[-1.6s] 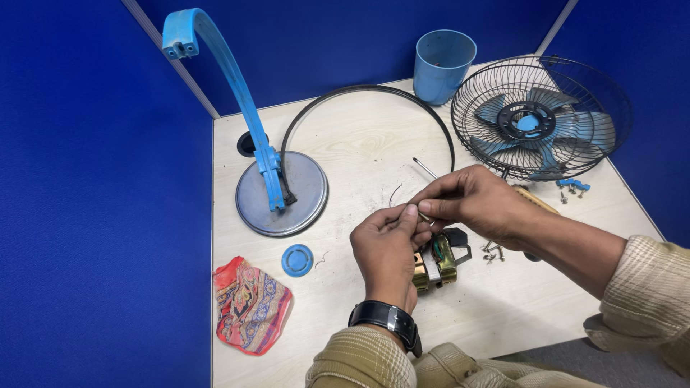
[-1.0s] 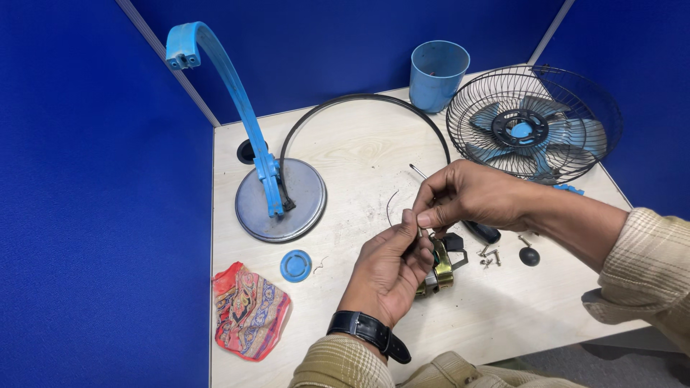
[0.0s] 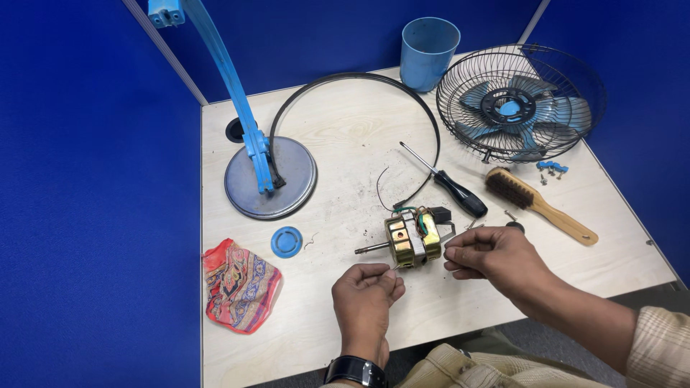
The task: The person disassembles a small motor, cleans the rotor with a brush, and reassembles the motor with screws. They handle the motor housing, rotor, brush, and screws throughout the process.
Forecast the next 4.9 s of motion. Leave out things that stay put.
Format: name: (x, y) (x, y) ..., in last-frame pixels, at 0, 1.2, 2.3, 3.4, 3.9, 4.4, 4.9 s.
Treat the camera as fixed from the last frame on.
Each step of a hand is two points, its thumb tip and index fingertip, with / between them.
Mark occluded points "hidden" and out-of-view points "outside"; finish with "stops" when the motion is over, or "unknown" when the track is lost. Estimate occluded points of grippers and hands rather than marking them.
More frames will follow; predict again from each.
left hand: (391, 270)/(390, 267) (401, 261)/(398, 261) (417, 264)/(411, 254) (416, 271)/(409, 255) (416, 266)/(411, 255) (414, 248)/(412, 255) (417, 250)/(414, 258)
right hand: (454, 250)/(448, 250) (439, 253)/(434, 251) (437, 252)/(434, 250) (430, 248)/(429, 251) (434, 245)/(432, 252) (434, 244)/(430, 251) (434, 245)/(428, 246)

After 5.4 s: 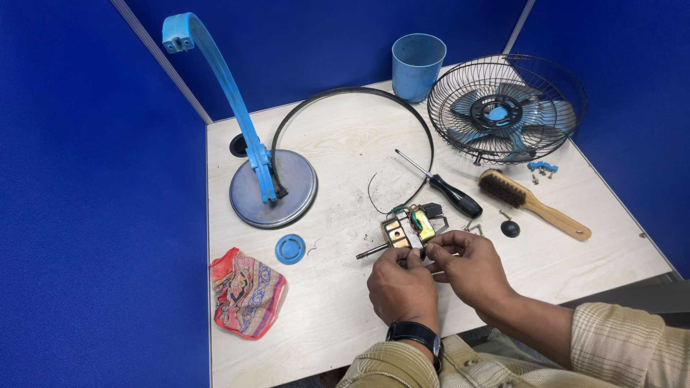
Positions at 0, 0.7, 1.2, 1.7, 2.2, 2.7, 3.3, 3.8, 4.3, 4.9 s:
small metal fan motor with shaft: (408, 231) (409, 229) (408, 229) (408, 229) (410, 230) (408, 229) (407, 228) (410, 227) (411, 223) (431, 226)
long metal screw: hidden hidden hidden (427, 249) hidden hidden hidden hidden (437, 228) hidden
left hand: (414, 253)/(412, 258) (415, 253)/(414, 257) (414, 252)/(413, 256) (414, 252)/(413, 256) (415, 255)/(414, 259) (415, 251)/(415, 259) (414, 251)/(415, 258) (418, 255)/(416, 257) (439, 261)/(433, 239) (434, 253)/(441, 202)
right hand: (432, 248)/(428, 250) (435, 245)/(427, 248) (433, 245)/(429, 248) (439, 243)/(433, 245) (436, 245)/(430, 248) (439, 242)/(432, 244) (434, 244)/(438, 240) (439, 242)/(438, 239) (439, 241)/(439, 221) (447, 230)/(444, 213)

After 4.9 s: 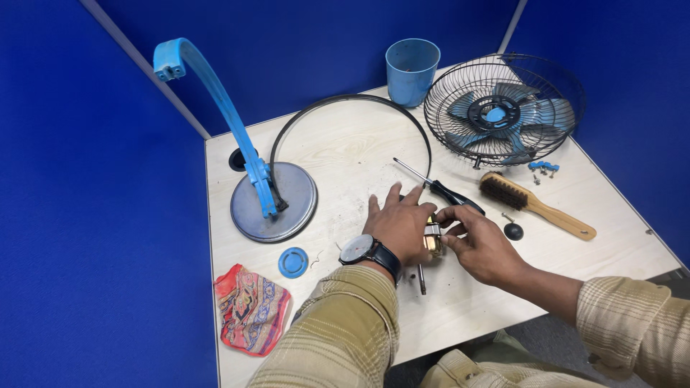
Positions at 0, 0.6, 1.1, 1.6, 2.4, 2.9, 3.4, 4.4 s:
left hand: (428, 262)/(433, 210) (440, 252)/(426, 220) (442, 251)/(422, 216) (447, 242)/(419, 220) (416, 214)/(427, 212) (422, 213)/(426, 208) (420, 218)/(430, 218) (431, 219)/(422, 208)

